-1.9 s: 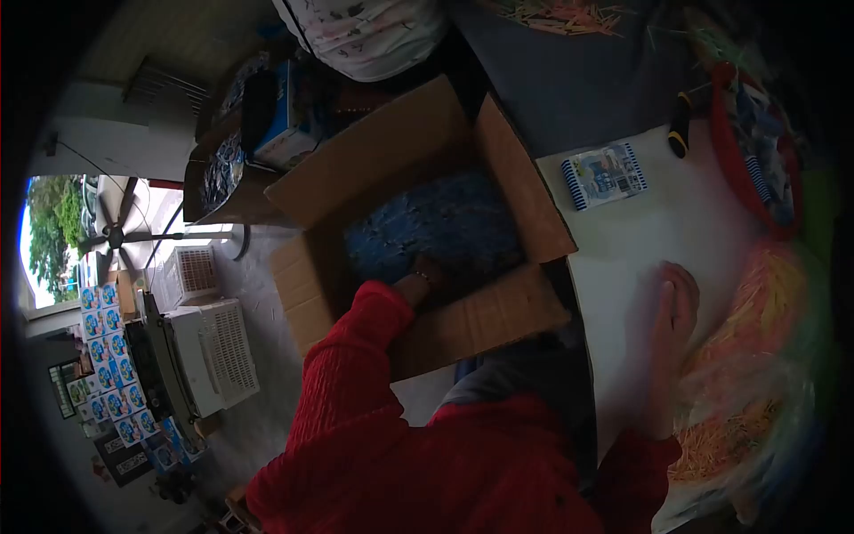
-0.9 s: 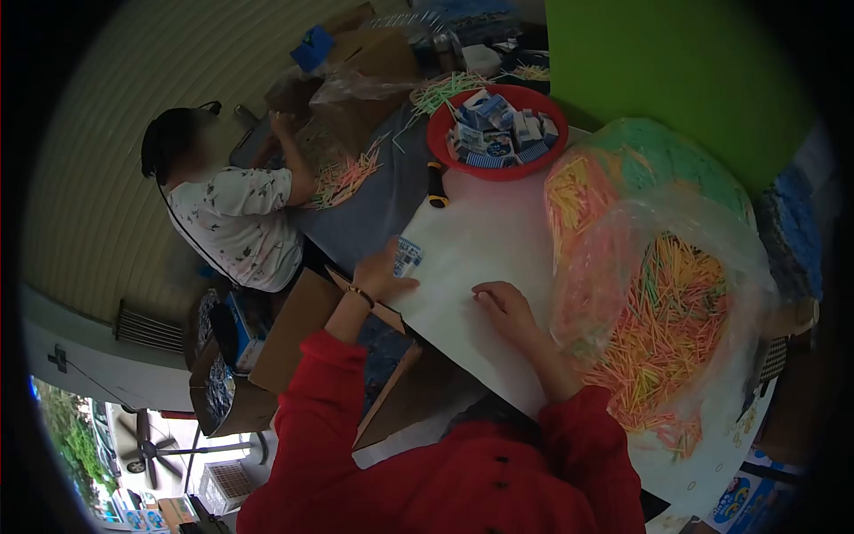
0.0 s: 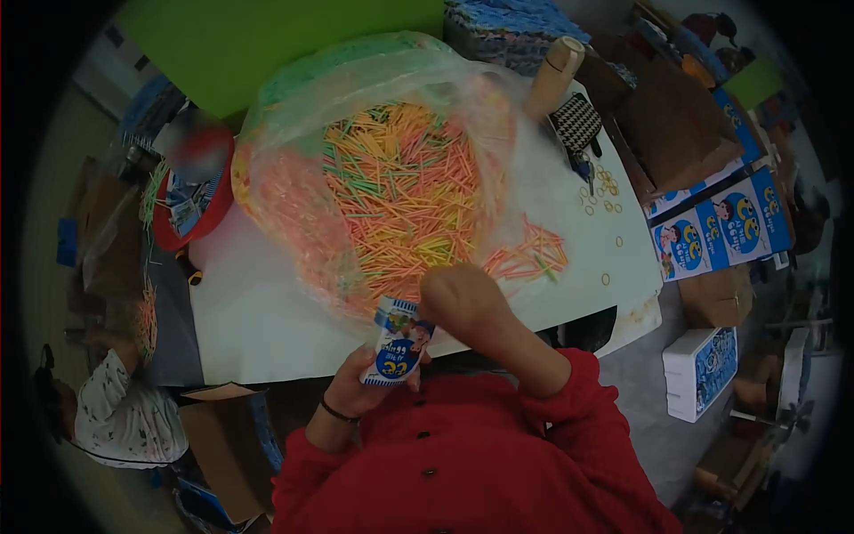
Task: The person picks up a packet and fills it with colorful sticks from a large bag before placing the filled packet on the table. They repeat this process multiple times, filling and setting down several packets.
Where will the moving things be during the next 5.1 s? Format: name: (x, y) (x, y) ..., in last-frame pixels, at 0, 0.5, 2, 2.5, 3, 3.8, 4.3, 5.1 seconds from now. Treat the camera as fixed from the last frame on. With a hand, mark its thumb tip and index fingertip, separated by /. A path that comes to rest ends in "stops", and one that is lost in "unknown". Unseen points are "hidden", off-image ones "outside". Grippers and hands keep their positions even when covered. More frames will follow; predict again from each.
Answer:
stack of blue and white packets: (398, 342) (367, 352) (285, 295) (368, 323) (397, 337) (403, 339) (419, 328) (420, 329)
large clear bag of colorful sticks: (398, 194) (401, 209) (392, 191) (392, 191) (393, 211) (391, 219) (407, 206) (404, 209)
left hand: (365, 349)/(414, 338) (352, 369)/(374, 332) (246, 302)/(282, 276) (353, 344)/(377, 302) (369, 335)/(408, 325) (369, 353)/(360, 337) (416, 338)/(416, 310) (396, 335)/(387, 332)
right hand: (428, 296)/(433, 288) (559, 253)/(574, 267) (586, 234)/(575, 229) (457, 337)/(440, 324) (470, 344)/(467, 331) (400, 327)/(410, 304) (505, 267)/(510, 263) (421, 334)/(415, 320)

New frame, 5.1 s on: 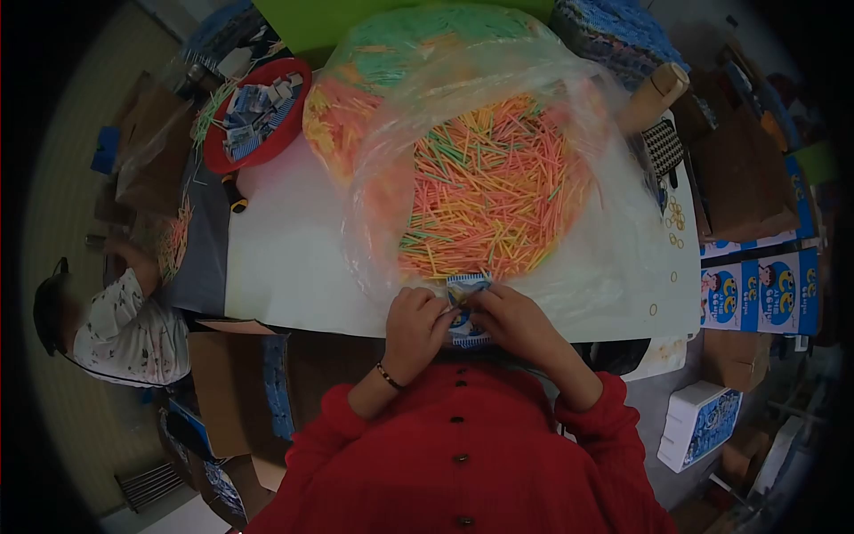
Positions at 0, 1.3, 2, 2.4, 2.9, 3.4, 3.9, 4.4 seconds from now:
large clear bag of colorful sticks: (491, 187) (496, 163) stops
blue and white packet: (466, 294) (405, 78) (436, 244) (448, 262) (462, 271) (455, 254) (466, 277) (456, 279)
small bunch of colorful sticks: hidden hidden hidden (596, 144) (586, 255) (598, 257) (539, 256) (507, 268)
left hand: (451, 313)/(443, 308) (392, 89)/(388, 74) (435, 245)/(442, 227) (438, 254)/(454, 250) (453, 260)/(468, 256) (440, 252)/(457, 248) (449, 274)/(461, 266) (451, 274)/(463, 271)
right hand: (477, 318)/(475, 303) (578, 94)/(576, 77) (567, 111)/(560, 99) (587, 145)/(581, 140) (579, 255)/(577, 244) (590, 256)/(584, 251) (529, 259)/(516, 264) (497, 276)/(486, 280)

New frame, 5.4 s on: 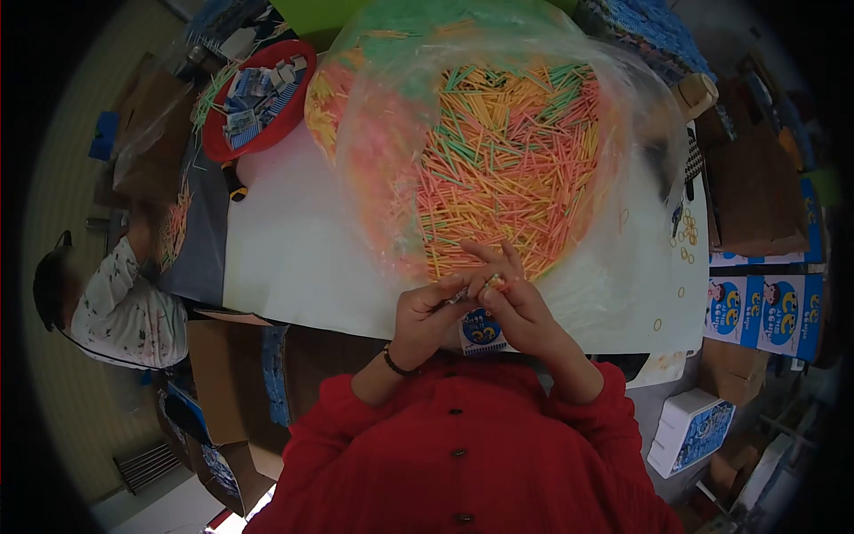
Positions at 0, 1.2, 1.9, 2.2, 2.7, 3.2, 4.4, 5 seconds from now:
blue and white packet: (460, 296) (309, 275) (309, 284) stops
blue and white packet: hidden hidden hidden hidden (479, 313) (474, 309) (472, 276) (485, 291)
small bunch of colorful sticks: hidden hidden hidden hidden (558, 215) (608, 212) (600, 271) (527, 279)
left hand: (466, 303)/(472, 284) (318, 272)/(297, 251) (522, 308)/(545, 278) (501, 311)/(473, 290) (485, 322)/(451, 307) (466, 302)/(451, 298) (460, 271)/(475, 265) (488, 306)/(501, 292)
right hand: (487, 288)/(477, 283) (577, 247)/(585, 239) (612, 206)/(629, 208) (546, 212)/(574, 215) (549, 217)/(554, 208) (618, 209)/(611, 200) (597, 266)/(588, 262) (518, 284)/(504, 290)

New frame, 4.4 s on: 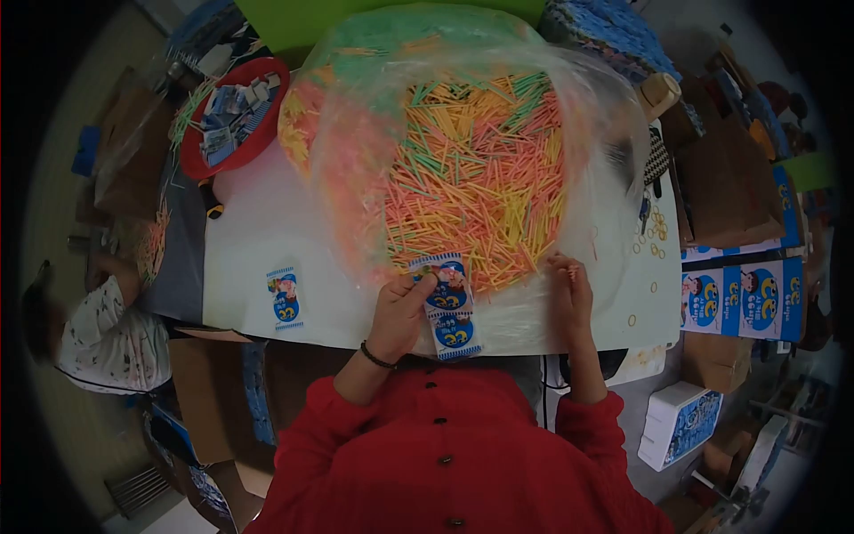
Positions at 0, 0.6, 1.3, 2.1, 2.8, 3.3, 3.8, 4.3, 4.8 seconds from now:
blue and white packet: (442, 283) (454, 296) (370, 333) (284, 296) stops
blue and white packet: hidden hidden hidden (453, 319) (453, 319) (453, 319) (453, 319) (445, 318) (429, 302)
small bunch of colorful sticks: (568, 271) (491, 281) hidden hidden hidden hidden hidden hidden hidden
small bunch of colorful sticks: hidden hidden hidden hidden (515, 228) (531, 209) (562, 260) (602, 255) (559, 261)
left hand: (429, 278)/(444, 272) (458, 311)/(470, 296) (389, 340)/(381, 307) (455, 323)/(425, 324) (459, 323)/(424, 321) (458, 322)/(423, 322) (457, 320)/(424, 322) (445, 316)/(424, 315) (431, 301)/(426, 297)
right hand: (565, 267)/(556, 263) (483, 286)/(471, 292) (487, 313)/(495, 299) (511, 241)/(538, 229) (505, 236)/(515, 224) (517, 215)/(514, 208) (561, 254)/(561, 249) (595, 250)/(589, 245) (553, 275)/(567, 260)

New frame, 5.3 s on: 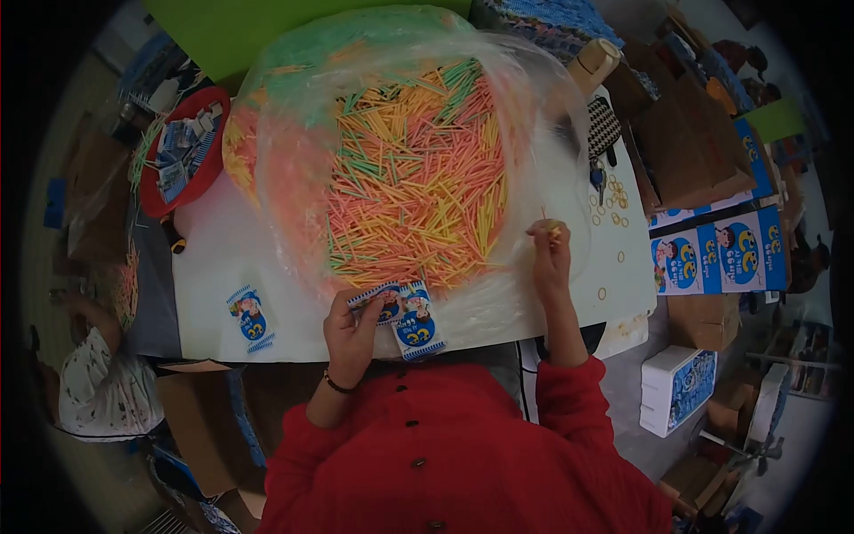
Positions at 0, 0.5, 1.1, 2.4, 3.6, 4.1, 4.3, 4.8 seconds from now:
blue and white packet: (380, 304) (390, 293) (409, 303) (342, 339) (260, 316) stops
small bunch of colorful sticks: (552, 234) (552, 242) (482, 269) hidden hidden hidden hidden hidden
small bunch of colorful sticks: hidden hidden hidden hidden (517, 225) (503, 242) (537, 224) (497, 264)
left hand: (381, 304)/(377, 294) (368, 282)/(381, 273) (397, 292)/(411, 286) (352, 339)/(344, 319) (417, 323)/(382, 321) (406, 315)/(376, 321) (397, 311)/(376, 317) (392, 308)/(372, 311)
right hand: (533, 235)/(537, 229) (534, 243)/(528, 236) (500, 248)/(481, 253) (435, 300)/(430, 290) (499, 225)/(493, 225) (490, 245)/(488, 237) (526, 219)/(516, 218) (494, 288)/(507, 269)

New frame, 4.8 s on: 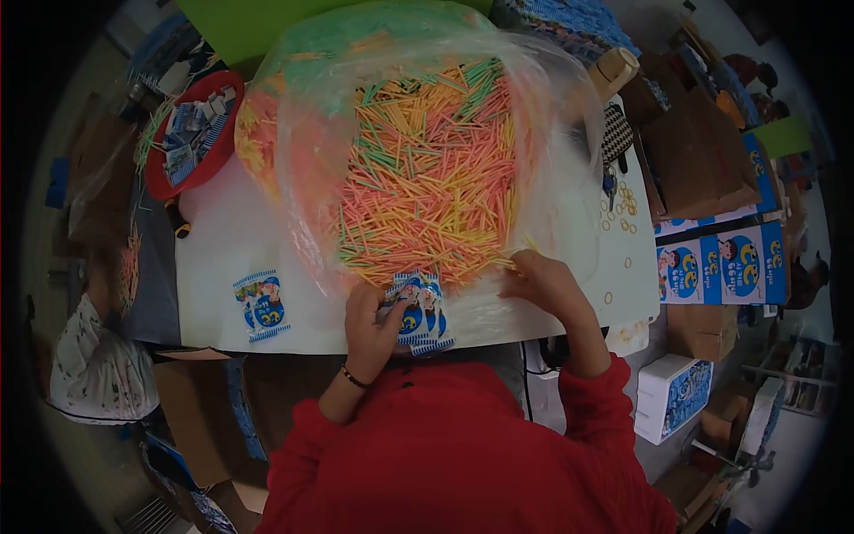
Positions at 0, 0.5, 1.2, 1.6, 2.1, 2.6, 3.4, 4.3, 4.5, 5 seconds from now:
blue and white packet: (407, 308) (402, 305) (369, 281) (379, 284) (379, 291) (385, 284) (399, 293) (411, 286) (409, 291) (295, 326)
small bunch of colorful sticks: (510, 263) (567, 247) (580, 237) (557, 252) (501, 226) (535, 243) (537, 238) (436, 262) (423, 283) hidden
left hand: (404, 303)/(384, 305) (397, 303)/(384, 299) (358, 273)/(364, 263) (367, 279)/(374, 264) (368, 286)/(376, 273) (373, 284)/(380, 270) (393, 290)/(398, 281) (414, 301)/(421, 282) (410, 298)/(416, 273) (310, 326)/(290, 308)
right hand: (506, 287)/(520, 269) (549, 252)/(548, 250) (586, 222)/(577, 221) (556, 248)/(555, 242) (498, 221)/(510, 219) (527, 239)/(523, 230) (544, 229)/(538, 219) (425, 267)/(412, 266) (413, 297)/(404, 273) (440, 305)/(441, 296)

